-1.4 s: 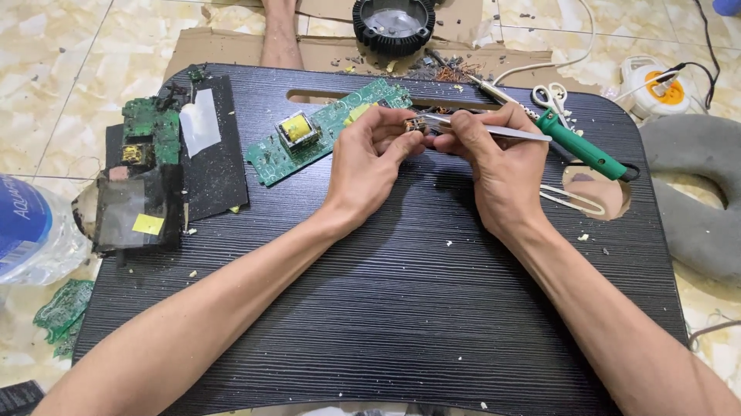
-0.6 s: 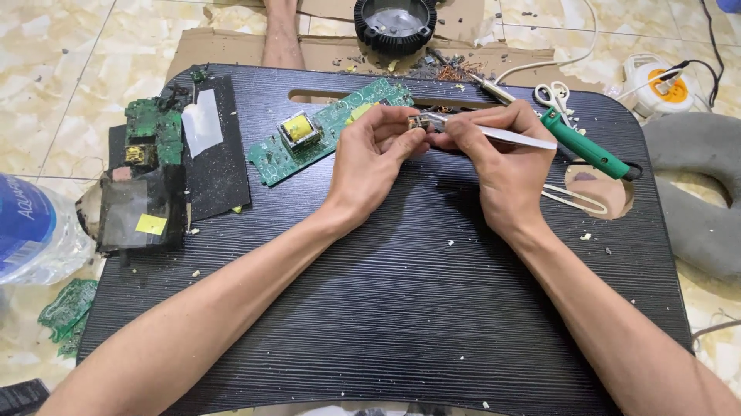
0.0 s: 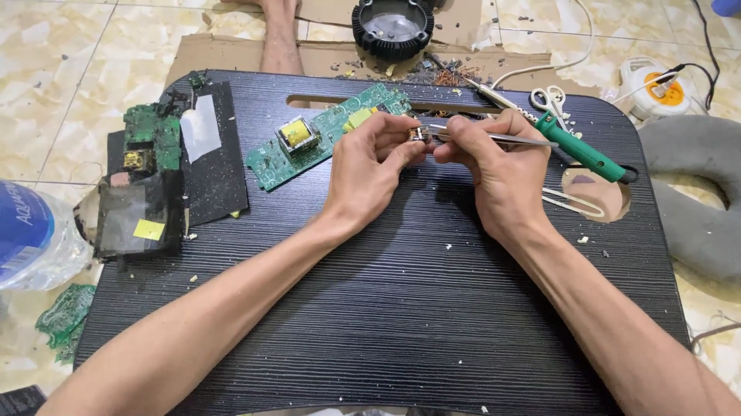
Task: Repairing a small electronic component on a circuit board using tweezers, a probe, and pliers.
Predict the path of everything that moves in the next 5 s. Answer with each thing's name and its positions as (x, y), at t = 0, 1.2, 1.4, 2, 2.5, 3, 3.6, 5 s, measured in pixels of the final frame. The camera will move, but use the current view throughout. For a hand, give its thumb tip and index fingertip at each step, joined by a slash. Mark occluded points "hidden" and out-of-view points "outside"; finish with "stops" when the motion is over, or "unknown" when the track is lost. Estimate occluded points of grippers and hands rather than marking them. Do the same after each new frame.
small copper-wound transformer component: (419, 134) (420, 127) (419, 127) (419, 122) (413, 117) (409, 109) (421, 116) (411, 122)
left hand: (418, 144)/(418, 122) (412, 121)/(431, 123) (413, 118)/(434, 125) (411, 120)/(428, 116) (405, 120)/(417, 103) (395, 114)/(412, 102) (408, 117)/(423, 111) (427, 135)/(405, 111)
right hand: (452, 124)/(476, 140) (424, 126)/(459, 143) (446, 120)/(471, 143) (449, 113)/(471, 129) (442, 125)/(464, 125) (451, 123)/(474, 121) (446, 121)/(468, 118) (461, 123)/(463, 115)

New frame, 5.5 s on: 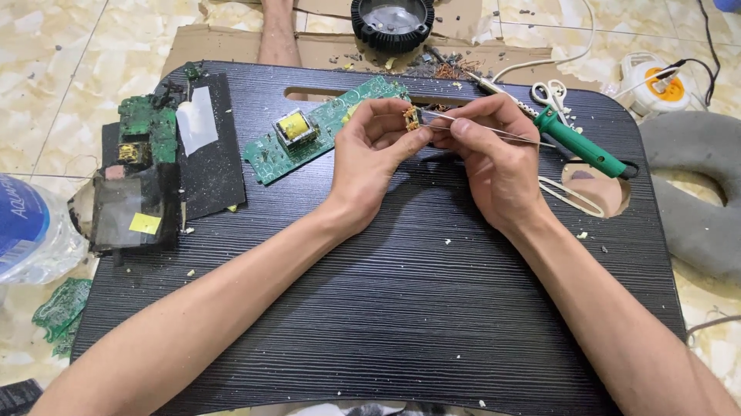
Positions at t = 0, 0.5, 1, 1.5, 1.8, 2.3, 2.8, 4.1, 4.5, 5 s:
metal tweezers: (482, 128) (485, 132) (485, 133) (491, 127) (489, 124) (487, 126) (487, 133) (489, 145) (489, 142) (491, 133)
small copper-wound transformer component: (412, 118) (417, 124) (414, 122) (426, 117) (426, 109) (424, 115) (421, 118) (420, 130) stops
left hand: (432, 135)/(408, 105) (436, 139)/(415, 110) (432, 133)/(415, 113) (439, 132)/(427, 104) (428, 118)/(426, 86) (431, 128)/(428, 93) (430, 131)/(425, 98) (436, 144)/(430, 113) (431, 140)/(425, 112) (432, 138)/(425, 109)
right hand: (461, 119)/(463, 108) (462, 125)/(465, 117) (455, 127)/(466, 123) (471, 117)/(476, 115) (468, 115)/(471, 111) (464, 116)/(465, 111) (453, 124)/(459, 117) (451, 134)/(465, 133) (453, 133)/(467, 131) (460, 123)/(467, 121)

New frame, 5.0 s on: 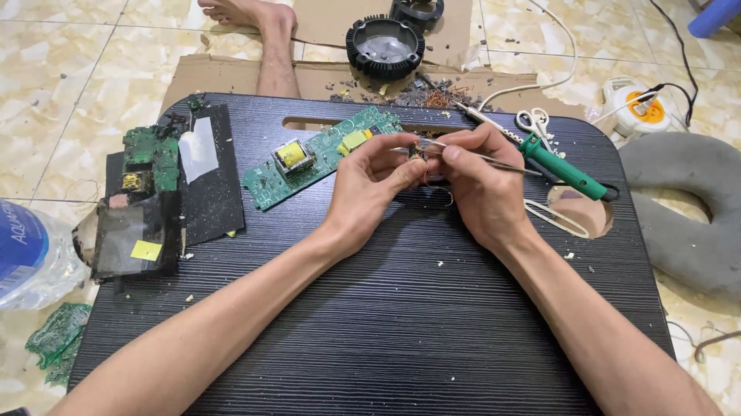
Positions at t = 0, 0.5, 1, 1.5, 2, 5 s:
metal tweezers: (479, 157) (476, 158) (474, 157) (471, 161) (459, 162) (440, 159)
left hand: (423, 163)/(417, 135) (422, 160)/(427, 127) (423, 162)/(426, 137) (417, 163)/(422, 132) (412, 153)/(425, 146) (418, 153)/(427, 156)
right hand: (449, 148)/(456, 146) (446, 151)/(451, 148) (446, 154)/(449, 148) (441, 155)/(444, 149) (430, 160)/(437, 148) (712, 240)/(663, 266)

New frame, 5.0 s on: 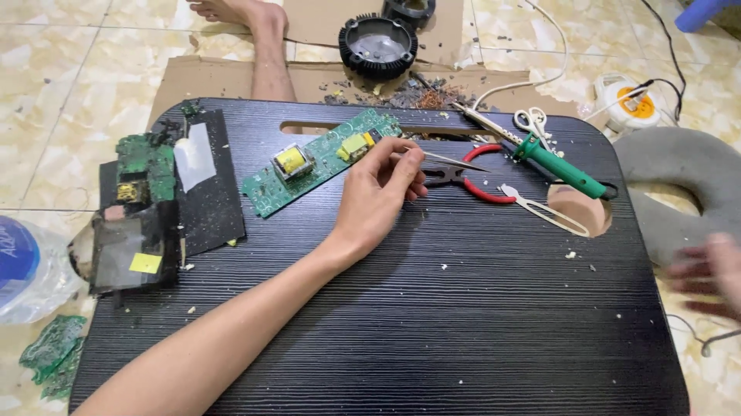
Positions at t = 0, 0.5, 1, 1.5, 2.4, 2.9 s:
right hand: (702, 234)/(655, 260) (648, 231)/(644, 261) (657, 229)/(654, 261) (660, 228)/(659, 260) (665, 212)/(661, 252) (653, 222)/(649, 256)

